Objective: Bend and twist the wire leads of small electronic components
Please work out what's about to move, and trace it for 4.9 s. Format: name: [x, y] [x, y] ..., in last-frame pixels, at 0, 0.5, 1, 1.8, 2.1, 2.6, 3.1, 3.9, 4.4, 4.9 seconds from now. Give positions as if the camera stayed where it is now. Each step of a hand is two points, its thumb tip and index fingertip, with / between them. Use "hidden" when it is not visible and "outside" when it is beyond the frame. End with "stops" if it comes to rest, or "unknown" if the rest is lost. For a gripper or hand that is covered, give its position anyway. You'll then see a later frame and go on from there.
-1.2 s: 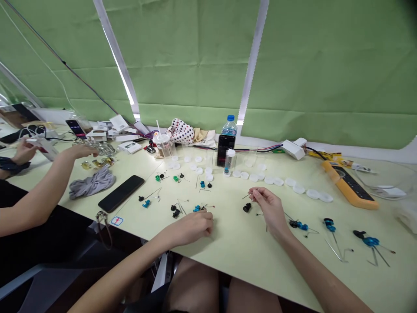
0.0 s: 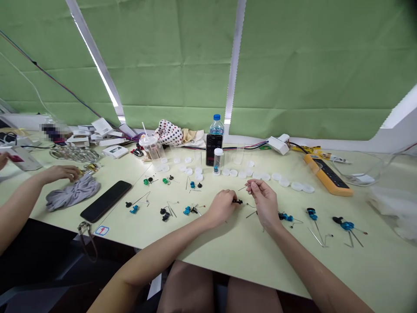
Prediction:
black plastic component: [239, 202] [229, 194] [228, 194] [226, 196] stops
thin straight metal pin: [242, 189] [240, 193] [240, 193] [239, 195] [239, 196] [238, 196] stops
right hand: [254, 183]/[250, 183] [249, 187]/[246, 188] [251, 186]/[248, 188] [248, 185]/[247, 189] [248, 186]/[246, 189] [249, 188]/[246, 191] [250, 188]/[245, 191] [250, 190]/[245, 192] [247, 190]/[244, 194] [246, 190]/[245, 194]

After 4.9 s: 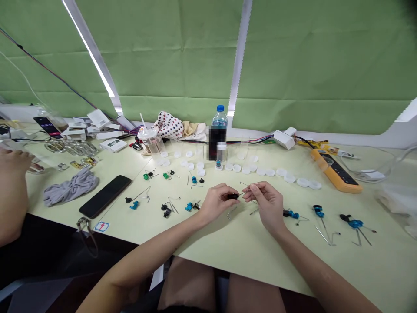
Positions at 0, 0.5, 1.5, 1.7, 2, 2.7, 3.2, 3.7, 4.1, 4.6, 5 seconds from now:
black plastic component: [234, 197] [234, 197] [222, 186] [223, 187] [224, 188] [229, 198] [230, 197] [232, 196] stops
thin straight metal pin: [241, 195] [242, 192] [222, 174] [223, 174] [225, 176] [233, 187] [234, 186] [237, 185] [238, 186] [237, 185] [237, 181]
bent metal wire lead: hidden hidden [230, 216] [229, 213] [238, 199] [238, 198] [242, 191] [245, 184] [246, 185] [245, 184] [244, 180]
left hand: [240, 202]/[240, 197] [241, 200]/[243, 198] [221, 178]/[223, 181] [222, 178]/[224, 181] [225, 180]/[227, 184] [233, 188]/[233, 193] [233, 189]/[234, 194] [234, 195]/[237, 192] [235, 196]/[238, 194] [238, 198]/[236, 194] [237, 195]/[235, 190]
right hand: [253, 187]/[251, 191] [250, 188]/[247, 191] [235, 212]/[232, 217] [237, 211]/[232, 214] [244, 197]/[237, 198] [247, 199]/[236, 199] [248, 201]/[236, 196] [247, 199]/[237, 197] [246, 198]/[237, 199] [250, 199]/[238, 197] [249, 195]/[239, 195]

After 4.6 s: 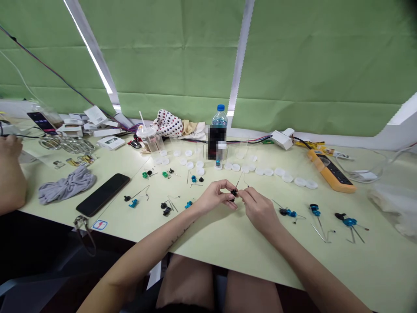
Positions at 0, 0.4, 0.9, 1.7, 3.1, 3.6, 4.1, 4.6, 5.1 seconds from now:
black plastic component: [233, 195] [233, 192] [224, 184] [230, 196] [232, 196] [235, 195] [234, 196] [240, 197] [240, 197]
thin straight metal pin: [237, 183] [237, 180] [230, 177] hidden hidden hidden hidden hidden hidden
bent metal wire lead: [246, 183] [244, 179] [226, 206] hidden [229, 207] stops
left hand: [238, 196]/[236, 192] [237, 193]/[235, 188] [230, 189]/[229, 184] [238, 201]/[235, 198] [238, 202]/[238, 197] [238, 201]/[240, 198] [235, 201]/[238, 198] [229, 157]/[230, 149] [236, 152]/[235, 146]
right hand: [250, 197]/[238, 196] [249, 194]/[239, 194] [231, 206]/[232, 211] [240, 192]/[239, 197] [247, 187]/[242, 190] [246, 188]/[241, 184] [244, 188]/[237, 187] [245, 187]/[237, 183] [246, 186]/[240, 184]

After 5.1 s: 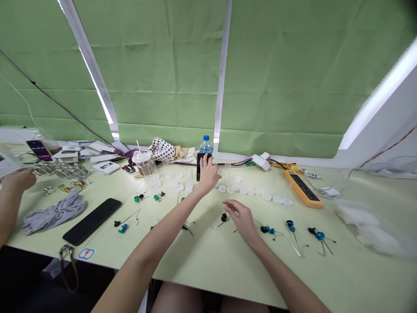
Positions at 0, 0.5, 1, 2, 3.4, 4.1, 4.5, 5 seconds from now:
black plastic component: [224, 217] [222, 214] [231, 198] [216, 202] [214, 208] [209, 206] [209, 207] [212, 211]
thin straight metal pin: hidden hidden [237, 198] [223, 206] [221, 208] hidden hidden hidden
clear plastic tube: [215, 174] [207, 198] [216, 203] [212, 205] [215, 208] [211, 202] [209, 204] [211, 206]
left hand: [220, 176]/[218, 171] [217, 194]/[214, 187] [224, 210]/[225, 199] [224, 208]/[223, 198] [225, 212]/[224, 201] [220, 205]/[219, 191] [213, 197]/[211, 190] [216, 202]/[212, 198]
right hand: [227, 206]/[223, 205] [228, 205]/[226, 207] [245, 199]/[241, 196] [231, 211]/[223, 206] [228, 210]/[222, 207] [228, 213]/[223, 201] [218, 228]/[216, 229] [220, 224]/[221, 231]

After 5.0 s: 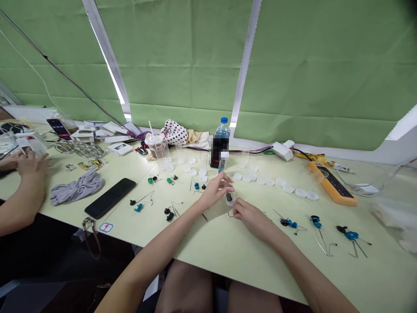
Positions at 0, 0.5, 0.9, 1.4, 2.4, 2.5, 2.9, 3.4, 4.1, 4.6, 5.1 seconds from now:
bent metal wire lead: [231, 216] [240, 205] [249, 194] [243, 198] hidden hidden hidden hidden hidden hidden hidden
white round cap: [246, 178] [246, 178] [246, 178] [246, 178] [244, 177] [243, 177] [242, 177] [238, 178] [236, 180] [234, 183] [232, 185]
left hand: [234, 189]/[229, 184] [236, 191]/[231, 191] [240, 197]/[237, 181] [244, 205]/[247, 191] [234, 190]/[228, 181] [234, 190]/[228, 181] [233, 189]/[230, 180] [238, 191]/[237, 180] [237, 192]/[239, 184] [235, 190]/[238, 192] unknown
right hand: [237, 212]/[237, 219] [239, 210]/[236, 215] [258, 194]/[253, 195] [253, 197]/[247, 195] [229, 185]/[230, 179] [229, 186]/[230, 181] [237, 178]/[235, 171] [242, 181]/[234, 172] [240, 184]/[231, 173] [234, 188]/[228, 178] [236, 187]/[228, 178]

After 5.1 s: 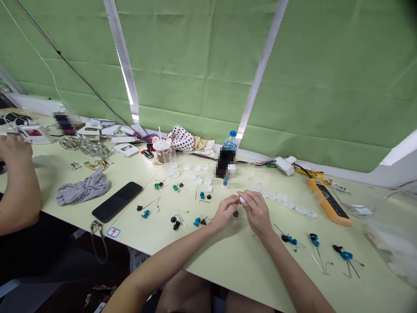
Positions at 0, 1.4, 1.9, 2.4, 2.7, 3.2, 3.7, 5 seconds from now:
black plastic component: [236, 213] [235, 186] stops
clear plastic tube: [237, 210] [238, 180] stops
white round cap: [242, 200] [241, 173] [240, 170] stops
clear plastic tube: hidden hidden [254, 172] [238, 203] [235, 208] [233, 208] [236, 209] [237, 211]
white round cap: hidden hidden [256, 191] [257, 190] [257, 190] [246, 202] [243, 213] [243, 213]
right hand: [246, 203]/[238, 193] [242, 178]/[239, 170] [254, 170]/[255, 164] [241, 196]/[239, 190] [257, 184]/[256, 187] [250, 204]/[249, 208] [262, 213]/[259, 216] [266, 223]/[267, 229]

